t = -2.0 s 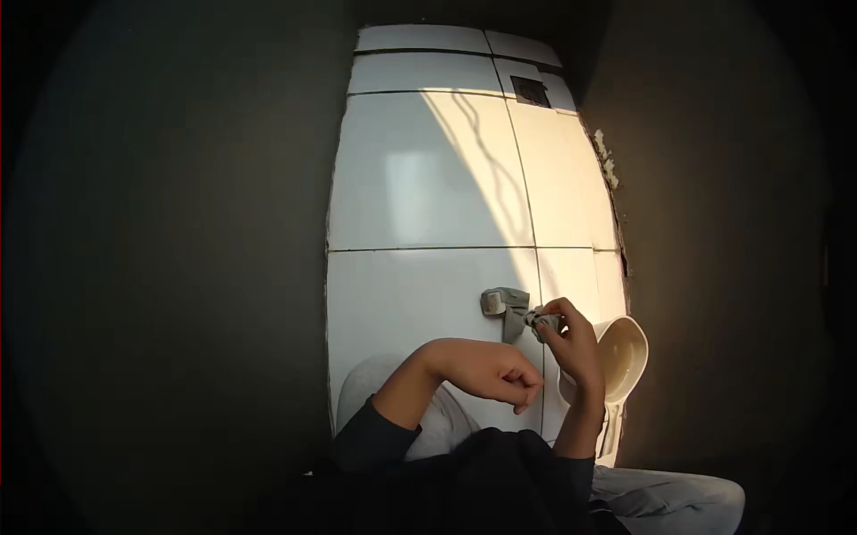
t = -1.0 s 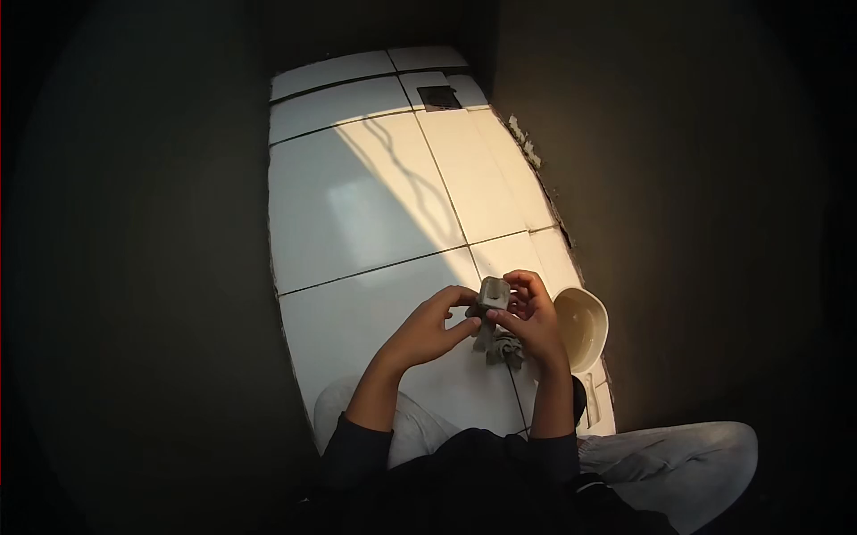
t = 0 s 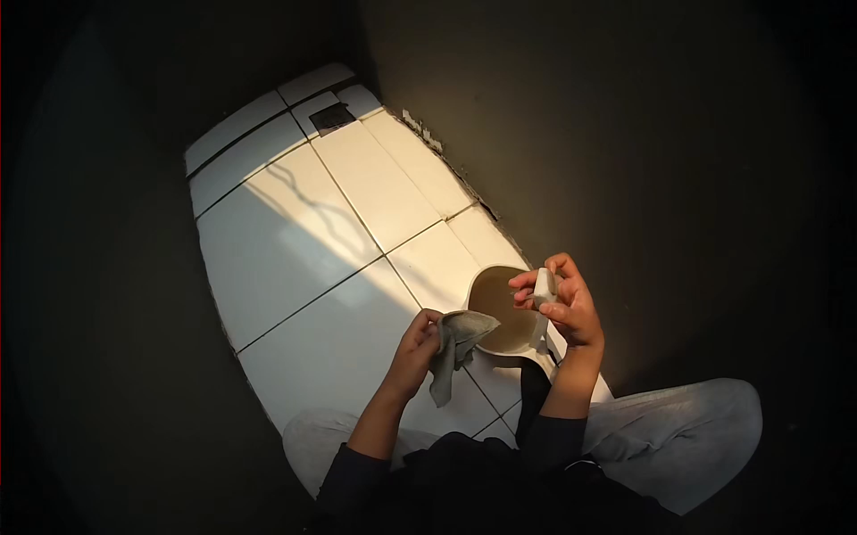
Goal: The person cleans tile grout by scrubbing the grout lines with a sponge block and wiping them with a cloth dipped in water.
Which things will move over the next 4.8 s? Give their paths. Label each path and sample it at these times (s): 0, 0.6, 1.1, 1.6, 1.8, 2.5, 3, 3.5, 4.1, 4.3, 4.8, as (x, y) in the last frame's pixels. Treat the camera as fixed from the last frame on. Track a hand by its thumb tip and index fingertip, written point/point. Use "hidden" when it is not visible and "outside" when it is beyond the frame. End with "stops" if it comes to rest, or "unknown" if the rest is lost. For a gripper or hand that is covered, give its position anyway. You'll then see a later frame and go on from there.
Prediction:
small white sponge block: (544, 288) (506, 304) (495, 310) (500, 304) (501, 307) (495, 312) (475, 285) (262, 328) (242, 339) (243, 337) (232, 352)
folded grey cloth: (457, 345) (436, 329) (439, 335) (443, 337) (442, 338) (417, 332) (371, 326) (282, 377) (302, 380) (276, 391) (270, 390)
left hand: (442, 329)/(447, 326) (417, 314)/(423, 314) (421, 318)/(428, 318) (425, 319)/(431, 321) (424, 320)/(430, 320) (408, 317)/(416, 312) (368, 309)/(377, 302) (289, 367)/(301, 364) (292, 369)/(290, 359) (334, 393)/(335, 392) (344, 386)/(348, 390)
right hand: (540, 307)/(544, 272) (500, 328)/(499, 301) (488, 317)/(498, 311) (489, 311)/(495, 302) (492, 315)/(497, 300) (498, 323)/(504, 293) (484, 290)/(490, 261) (280, 334)/(264, 316) (257, 347)/(244, 332) (256, 346)/(245, 328) (250, 352)/(234, 345)

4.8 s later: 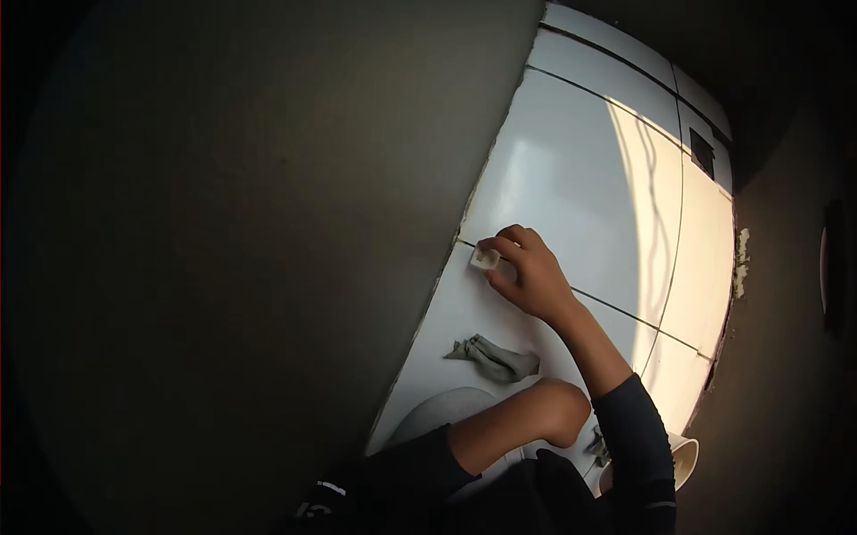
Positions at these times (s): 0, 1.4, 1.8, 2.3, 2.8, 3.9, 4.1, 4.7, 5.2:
small white sponge block: (485, 258) (466, 248) (465, 239) (463, 247) (448, 281) (495, 254) (470, 235) (504, 248) (502, 243)
left hand: (557, 426)/(549, 426) (626, 445)/(609, 448) (628, 443)/(611, 447) (631, 441)/(614, 449) (632, 441)/(614, 448) (638, 441)/(620, 449) (636, 446)/(617, 455) stops
right hand: (495, 275)/(488, 247) (471, 268)/(462, 248) (475, 261)/(464, 241) (473, 264)/(462, 244) (457, 301)/(442, 278) (496, 275)/(492, 251) (477, 256)/(471, 233) (512, 264)/(503, 242) (512, 261)/(500, 242)

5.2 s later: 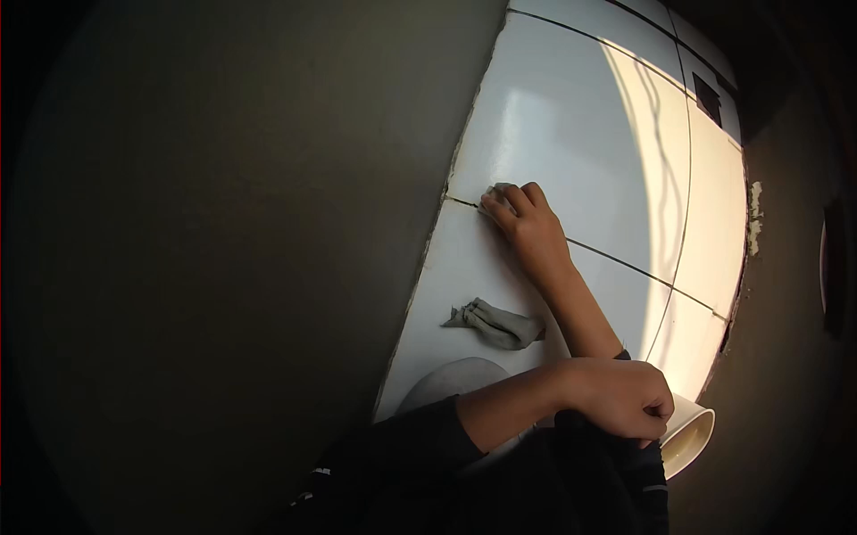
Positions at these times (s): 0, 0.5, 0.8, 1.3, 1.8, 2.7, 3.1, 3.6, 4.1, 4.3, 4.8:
small white sponge block: (493, 198) (469, 194) (449, 207) (452, 211) (456, 214) (461, 171) (460, 167) (460, 177) (456, 179) (466, 154) (454, 182)
left hand: (656, 430)/(634, 438) (657, 429)/(634, 436) (653, 426)/(632, 435) (657, 424)/(636, 434) (654, 430)/(634, 440) (656, 425)/(632, 434) (663, 413)/(641, 427) (677, 389)/(660, 407) (684, 359)/(667, 383) (680, 358)/(664, 382) (686, 353)/(669, 377)
right hand: (506, 218)/(491, 197) (481, 214)/(467, 194) (462, 230)/(445, 209) (446, 262)/(430, 242) (468, 237)/(455, 211) (471, 188)/(462, 175) (467, 187)/(458, 177) (474, 189)/(464, 180) (467, 195)/(456, 185) (478, 170)/(469, 162) (468, 192)/(459, 188)

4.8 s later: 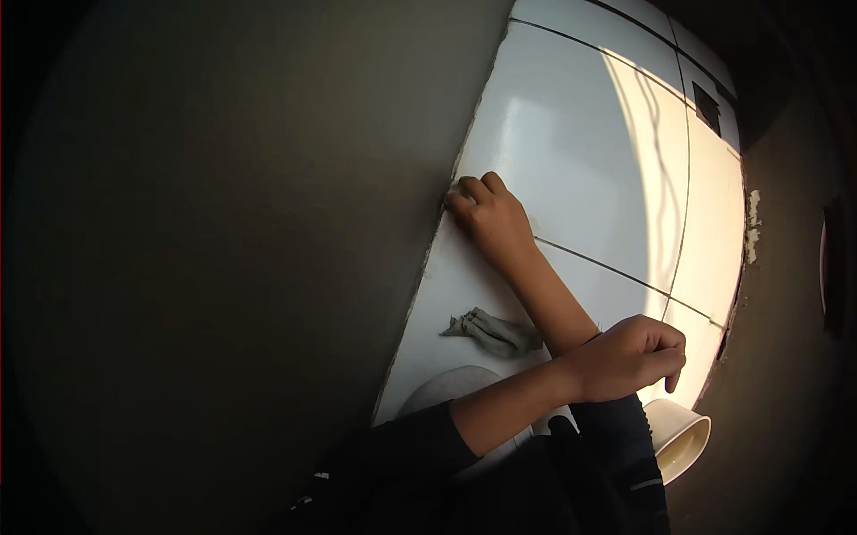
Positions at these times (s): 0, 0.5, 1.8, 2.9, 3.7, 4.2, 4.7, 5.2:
small white sponge block: (454, 193) (466, 168) (462, 176) hidden hidden (472, 199) (492, 207) (515, 218)
right hand: (468, 202)/(460, 198) (477, 184)/(470, 178) (477, 187)/(467, 184) (477, 183)/(464, 176) (467, 207)/(457, 199) (489, 222)/(473, 208) (511, 229)/(495, 217) (532, 238)/(518, 226)

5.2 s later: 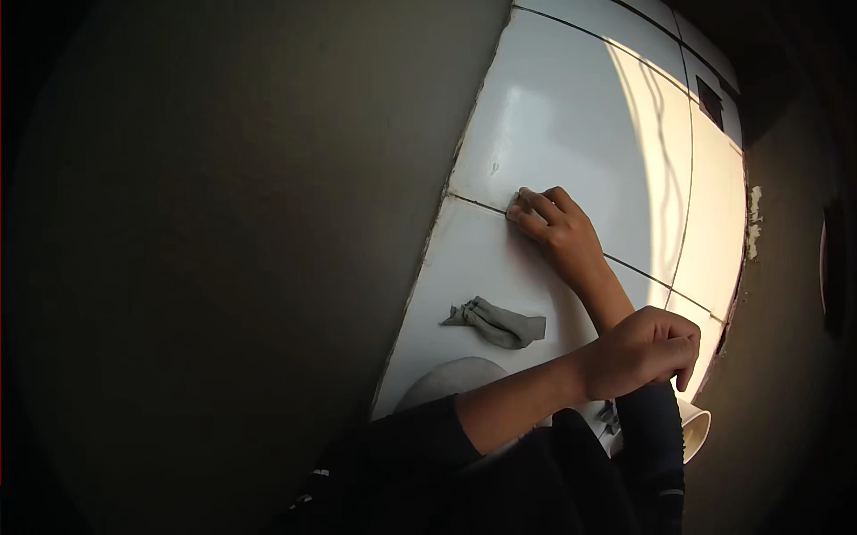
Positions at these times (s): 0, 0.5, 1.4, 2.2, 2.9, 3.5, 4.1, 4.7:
small white sponge block: (518, 205) (546, 216) (481, 189) (613, 275) (672, 446) (706, 443) (691, 293) (685, 287)
left hand: (694, 353)/(675, 381) (695, 359)/(677, 386) (691, 374)/(673, 397) (689, 411)/(670, 433) (667, 422)/(651, 435) (683, 367)/(672, 383) (668, 353)/(652, 352) (669, 358)/(653, 358)
right hand: (535, 225)/(521, 213) (558, 233)/(547, 220) (494, 209)/(483, 196) (616, 292)/(623, 264) (664, 454)/(676, 439) (695, 452)/(713, 432) (682, 301)/(697, 284) (679, 291)/(695, 280)

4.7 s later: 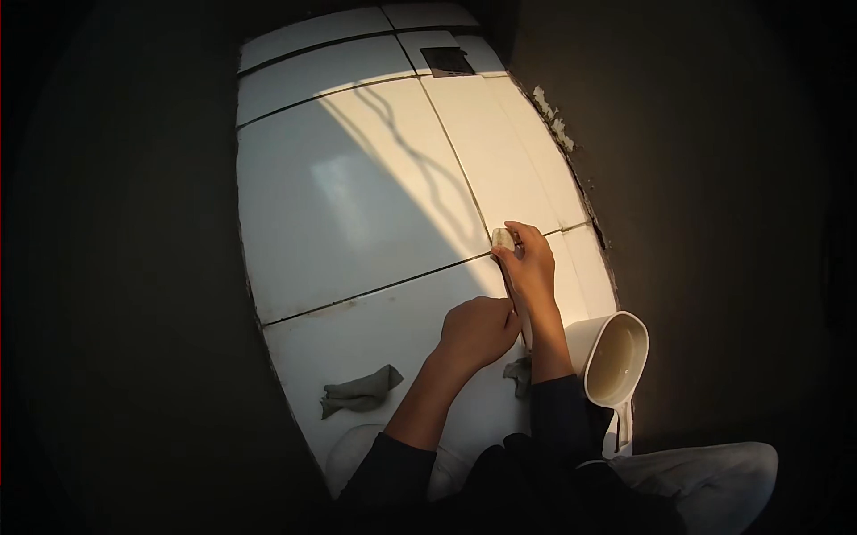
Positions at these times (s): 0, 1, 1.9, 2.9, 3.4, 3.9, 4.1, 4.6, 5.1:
small white sponge block: (503, 239) (487, 216) (492, 232) (484, 215) (507, 229) (541, 172) (522, 187) (529, 227) (498, 236)
left hand: (514, 318)/(502, 327) (508, 327)/(495, 335) (505, 330)/(493, 338) (496, 337)/(482, 345) (421, 363)/(424, 339) (391, 381)/(410, 347) (389, 385)/(407, 346) (403, 351)/(418, 323) (393, 178)/(416, 194)
right hand: (499, 248)/(509, 226) (489, 224)/(484, 200) (494, 234)/(487, 215) (487, 217)/(485, 209) (506, 240)/(507, 221) (538, 185)/(539, 160) (517, 196)/(518, 175) (524, 237)/(530, 208) (497, 249)/(497, 226)

